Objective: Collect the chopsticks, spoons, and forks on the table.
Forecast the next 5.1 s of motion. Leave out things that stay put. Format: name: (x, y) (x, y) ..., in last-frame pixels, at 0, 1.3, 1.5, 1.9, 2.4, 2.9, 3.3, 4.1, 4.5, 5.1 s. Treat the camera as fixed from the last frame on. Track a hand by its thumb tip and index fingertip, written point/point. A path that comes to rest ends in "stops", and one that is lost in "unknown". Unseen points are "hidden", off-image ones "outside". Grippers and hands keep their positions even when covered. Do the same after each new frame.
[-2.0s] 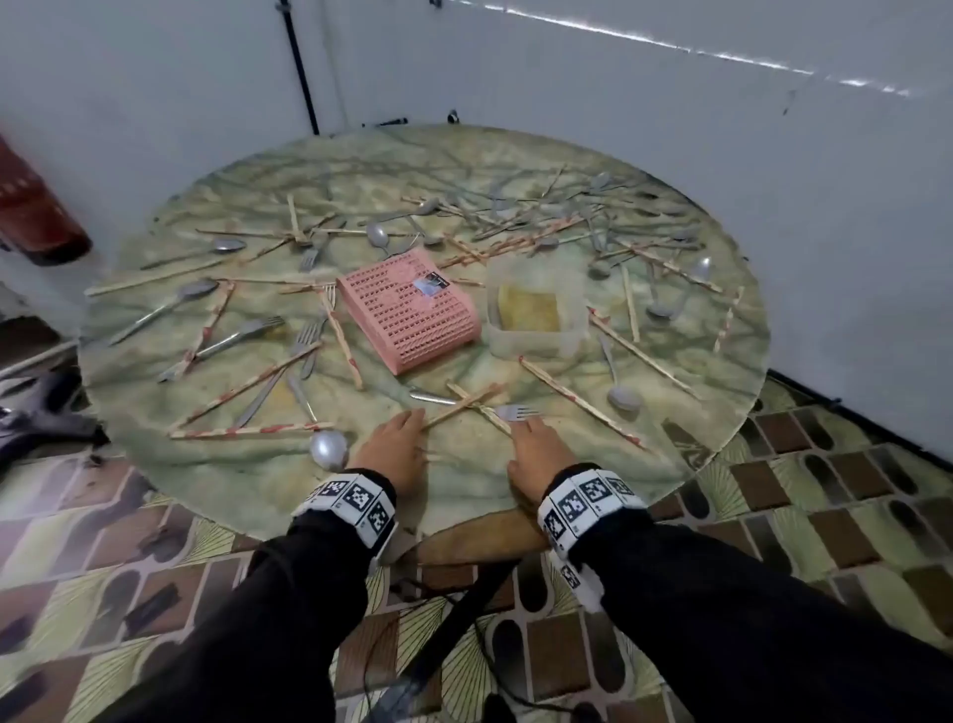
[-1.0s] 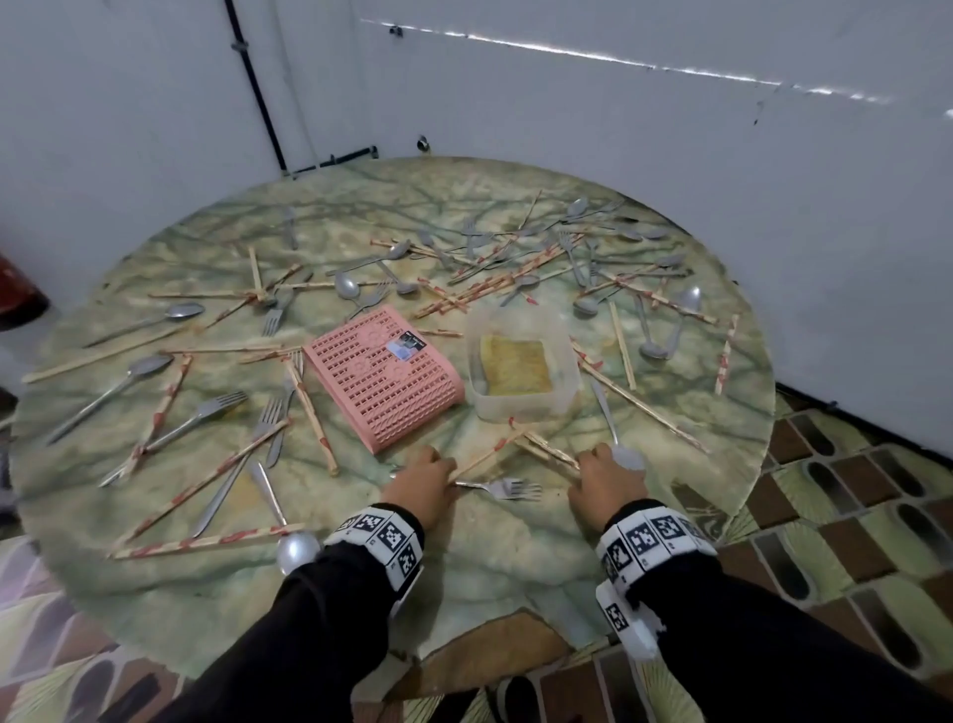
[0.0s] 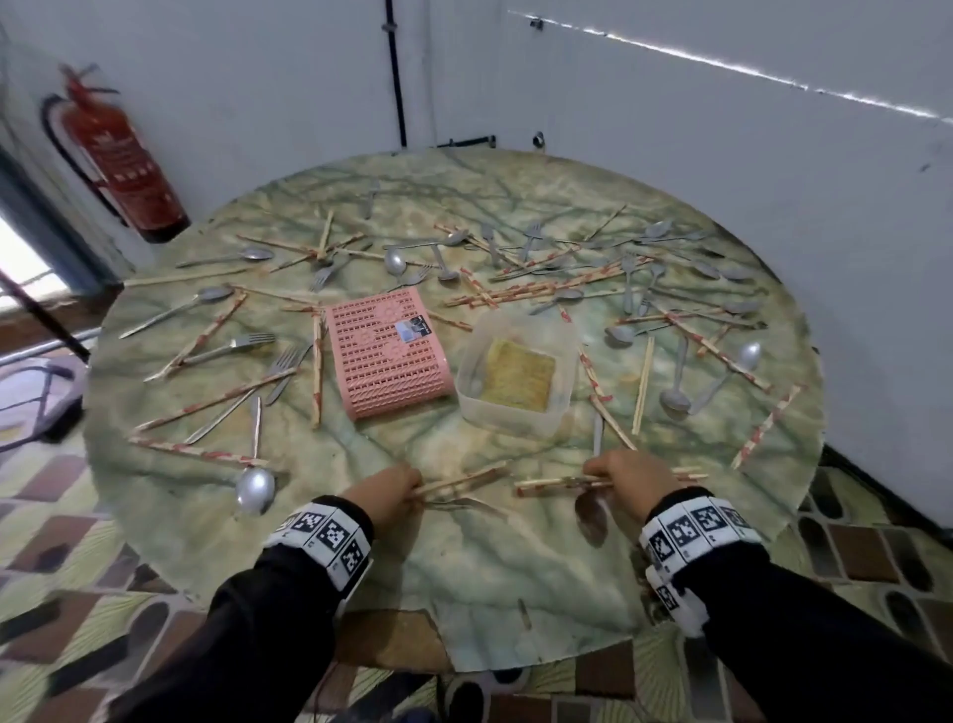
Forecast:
bunch of chopsticks and forks: (459, 483) (208, 435) (221, 433) (175, 385) (147, 368) (239, 372) (243, 352) (256, 362) (246, 377) (210, 349)
bunch of chopsticks and spoons: (588, 482) (250, 408) (265, 404) (287, 382) (249, 452) (268, 337) (307, 352) (304, 362) (289, 369) (295, 359)
large metal spoon: (594, 484) (251, 420) (267, 409) (297, 387) hidden hidden hidden hidden hidden hidden
shiny metal spoon: (256, 464) (256, 464) (256, 464) (256, 464) (250, 473) (274, 336) hidden hidden hidden hidden
left hand: (416, 496)/(417, 490) (197, 461)/(207, 451) (193, 457)/(198, 460) (153, 411)/(163, 427) (149, 402)/(143, 418) (223, 394)/(220, 391) (218, 372)/(219, 381) (228, 396)/(231, 391) (225, 412)/(221, 408) (187, 382)/(186, 392)
right hand: (597, 488)/(581, 485) (251, 446)/(246, 434) (261, 435)/(249, 430) (277, 415)/(258, 410) (243, 455)/(241, 452) (257, 349)/(246, 354) (282, 359)/(309, 361) (288, 393)/(298, 397) (285, 404)/(275, 403) (275, 380)/(279, 375)

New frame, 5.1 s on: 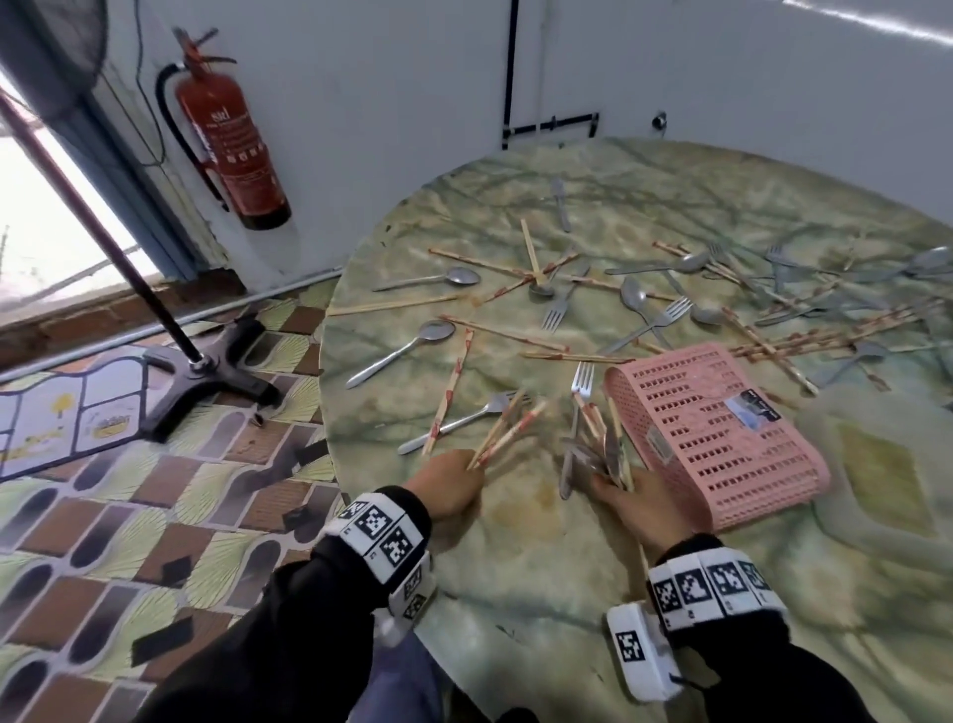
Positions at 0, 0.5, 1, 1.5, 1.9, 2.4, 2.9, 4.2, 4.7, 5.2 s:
bunch of chopsticks and forks: (503, 432) (450, 360) (451, 358) (395, 336) (355, 307) (316, 254) (363, 210) (444, 143) (491, 146) (532, 155)
bunch of chopsticks and spoons: (603, 446) (499, 386) (501, 400) (488, 379) (461, 368) (381, 302) (398, 250) (446, 177) (496, 151) (539, 153)
steel fork: (460, 423) (460, 423) (438, 375) (414, 325) (371, 293) (336, 243) (380, 203) (459, 136) hidden hidden
left hand: (475, 472)/(482, 489) (455, 398)/(435, 405) (438, 389)/(432, 396) (395, 362)/(402, 355) (358, 328)/(361, 325) (320, 270)/(318, 265) (369, 218)/(369, 219) (441, 144)/(441, 148) (487, 147)/(493, 151) (523, 157)/(534, 159)
right hand: (583, 474)/(577, 463) (465, 399)/(479, 402) (482, 423)/(475, 424) (470, 375)/(471, 376) (455, 370)/(449, 355) (385, 296)/(372, 283) (399, 250)/(386, 239) (455, 176)/(445, 163) (498, 153)/(493, 140) (527, 149)/(538, 153)

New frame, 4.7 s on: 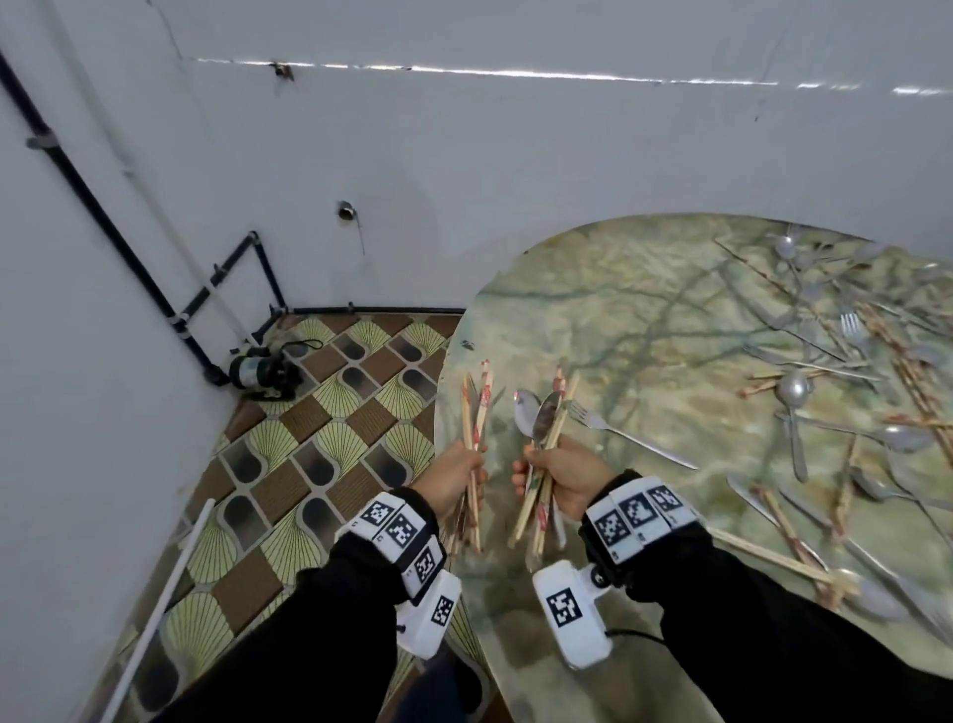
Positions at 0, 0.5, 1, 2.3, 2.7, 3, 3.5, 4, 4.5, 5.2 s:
bunch of chopsticks and forks: (472, 444) (491, 394) (499, 392) (518, 375) (520, 372) stops
bunch of chopsticks and spoons: (541, 459) (512, 388) hidden hidden hidden hidden hidden hidden hidden hidden
metal fork: (628, 435) (628, 435) (628, 435) (573, 358) (553, 369) (553, 367) (556, 379) stops
bundle of chopsticks and cutlery: hidden hidden hidden hidden hidden hidden hidden (776, 564) (791, 571) outside
bundle of wrapped chopsticks and cutlery: hidden hidden hidden hidden hidden hidden hidden hidden (841, 642) outside
left hand: (481, 454)/(489, 450) (496, 409)/(493, 395) (485, 424)/(478, 402) (503, 403)/(496, 369) (516, 415)/(510, 374) (527, 403)/(530, 378) (572, 414)/(563, 374) (703, 545)/(730, 524) (735, 576)/(715, 571) outside
right hand: (526, 455)/(526, 451) (491, 396)/(493, 385) (491, 420)/(511, 410) (572, 377)/(576, 378) (537, 391)/(533, 397) (523, 390)/(517, 386) (601, 442)/(614, 432) (765, 627)/(812, 608) (829, 629)/(832, 644) outside

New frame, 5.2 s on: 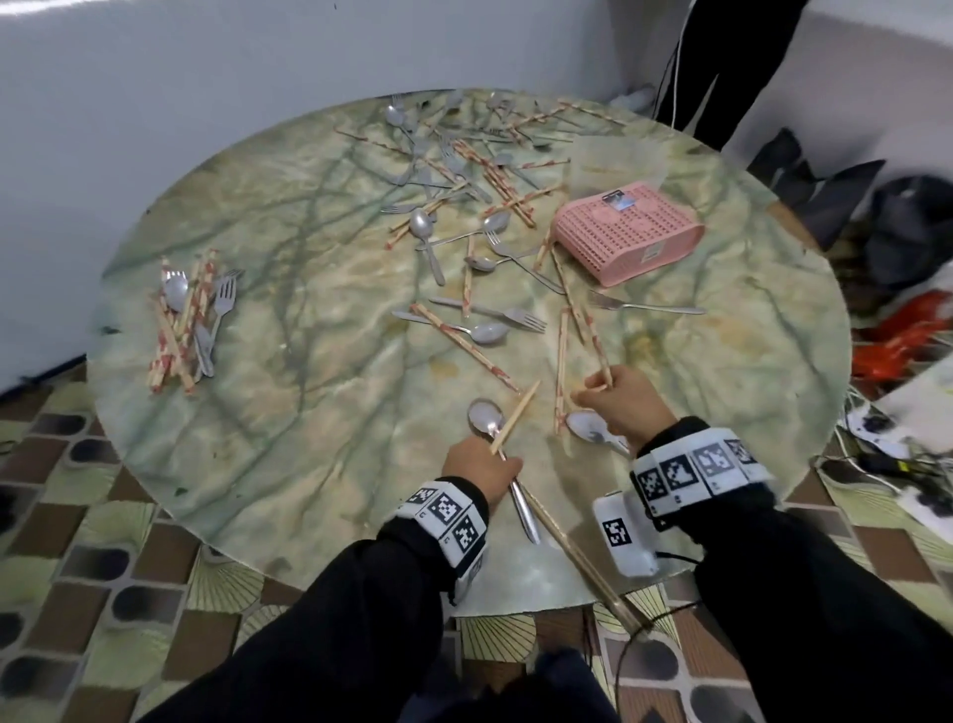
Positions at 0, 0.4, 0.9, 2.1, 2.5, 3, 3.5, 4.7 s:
bundle of chopsticks and cutlery: (509, 425) (499, 420) (462, 407) (584, 338) (453, 296) (457, 309) (477, 261) (520, 248)
bundle of wrapped chopsticks and cutlery: (599, 380) (596, 416) (553, 460) (647, 327) (588, 281) (565, 279) (565, 287) (587, 292)
left hand: (517, 456)/(502, 466) (499, 455)/(493, 457) (472, 448)/(485, 444) (574, 370)/(581, 381) (465, 318)/(472, 328) (468, 347)/(459, 358) (484, 296)/(483, 305) (509, 271)/(508, 265)
right hand: (574, 388)/(582, 385) (621, 443)/(627, 436) (557, 522)/(574, 498) (636, 327)/(636, 331) (580, 285)/(579, 284) (578, 305)/(577, 298) (575, 311)/(583, 312) (623, 301)/(620, 302)

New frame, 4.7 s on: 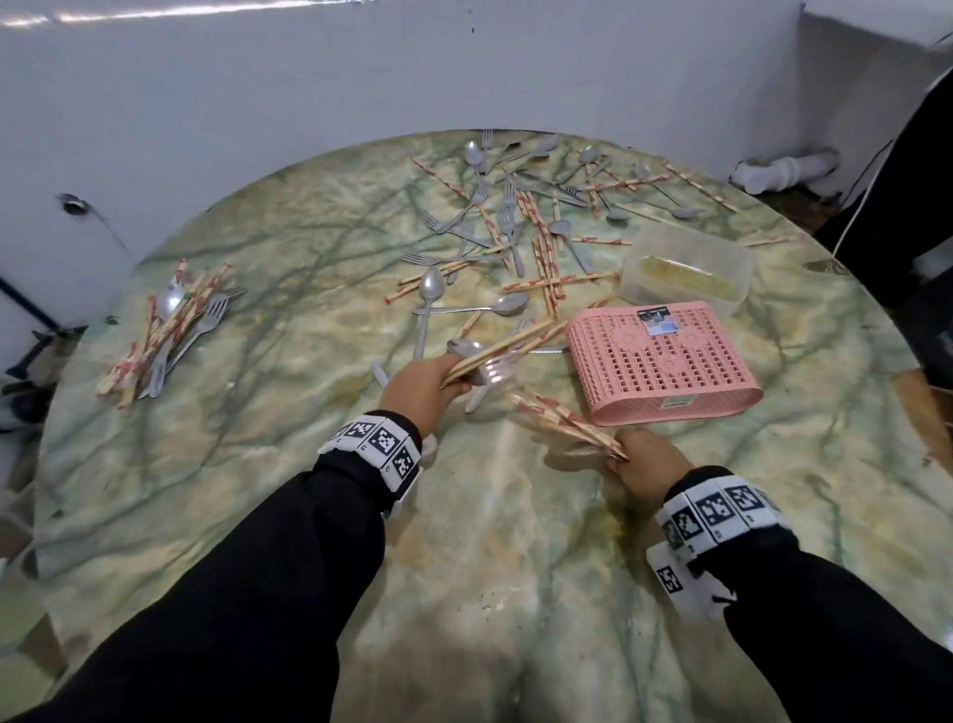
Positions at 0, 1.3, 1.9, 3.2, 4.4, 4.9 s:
bundle of chopsticks and cutlery: (491, 358) (436, 408) (410, 293) (339, 337) (167, 299) (124, 299)
bundle of wrapped chopsticks and cutlery: (572, 426) (471, 326) (540, 283) (460, 358) (204, 310) (219, 333)
left hand: (468, 383)/(473, 374) (407, 429)/(407, 418) (414, 322)/(408, 321) (346, 370)/(348, 374) (171, 333)/(163, 303) (113, 328)/(120, 319)
right hand: (610, 456)/(611, 453) (482, 346)/(486, 338) (514, 303)/(520, 305) (438, 367)/(443, 372) (173, 335)/(180, 333) (181, 336)/(243, 330)

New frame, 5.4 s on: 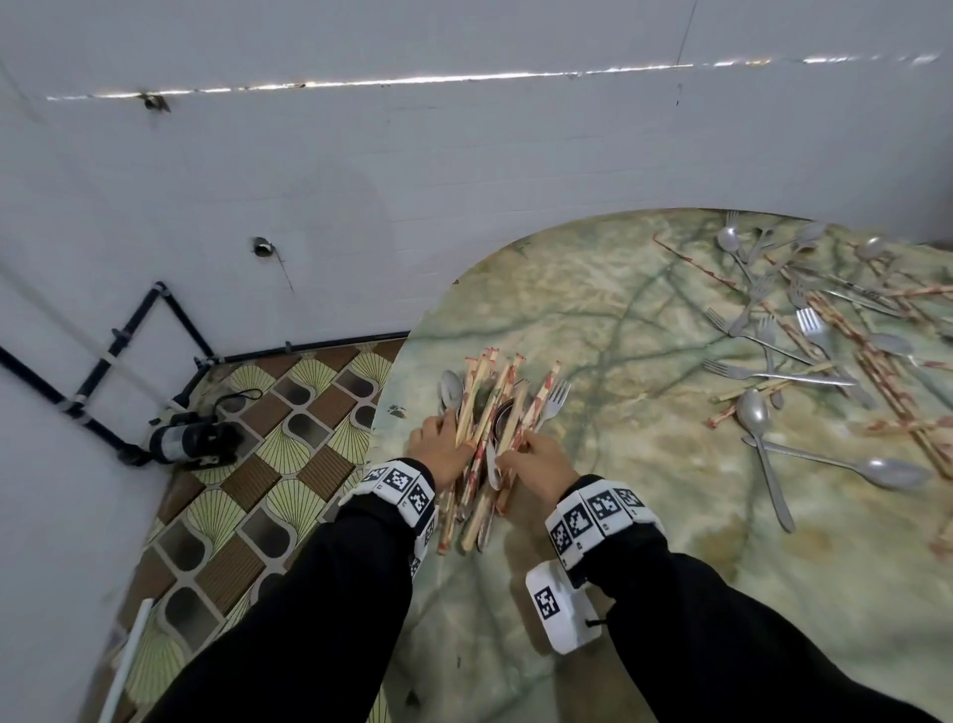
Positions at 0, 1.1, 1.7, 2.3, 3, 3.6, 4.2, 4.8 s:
bunch of chopsticks and forks: (484, 444) (495, 449) (501, 454) (502, 454) (502, 454) (504, 451) stops
left hand: (470, 440)/(448, 407) (472, 468)/(459, 411) (472, 493)/(467, 429) (452, 474)/(440, 473) (460, 450)/(427, 416) (481, 482)/(481, 428) (474, 443)/(453, 407) (751, 435)/(717, 422)
right hand: (490, 458)/(506, 449) (506, 493)/(517, 448) (590, 507)/(613, 466) (529, 515)/(551, 473) (542, 512)/(558, 475) (506, 492)/(522, 490) (568, 510)/(586, 468) (884, 504)/(892, 492)

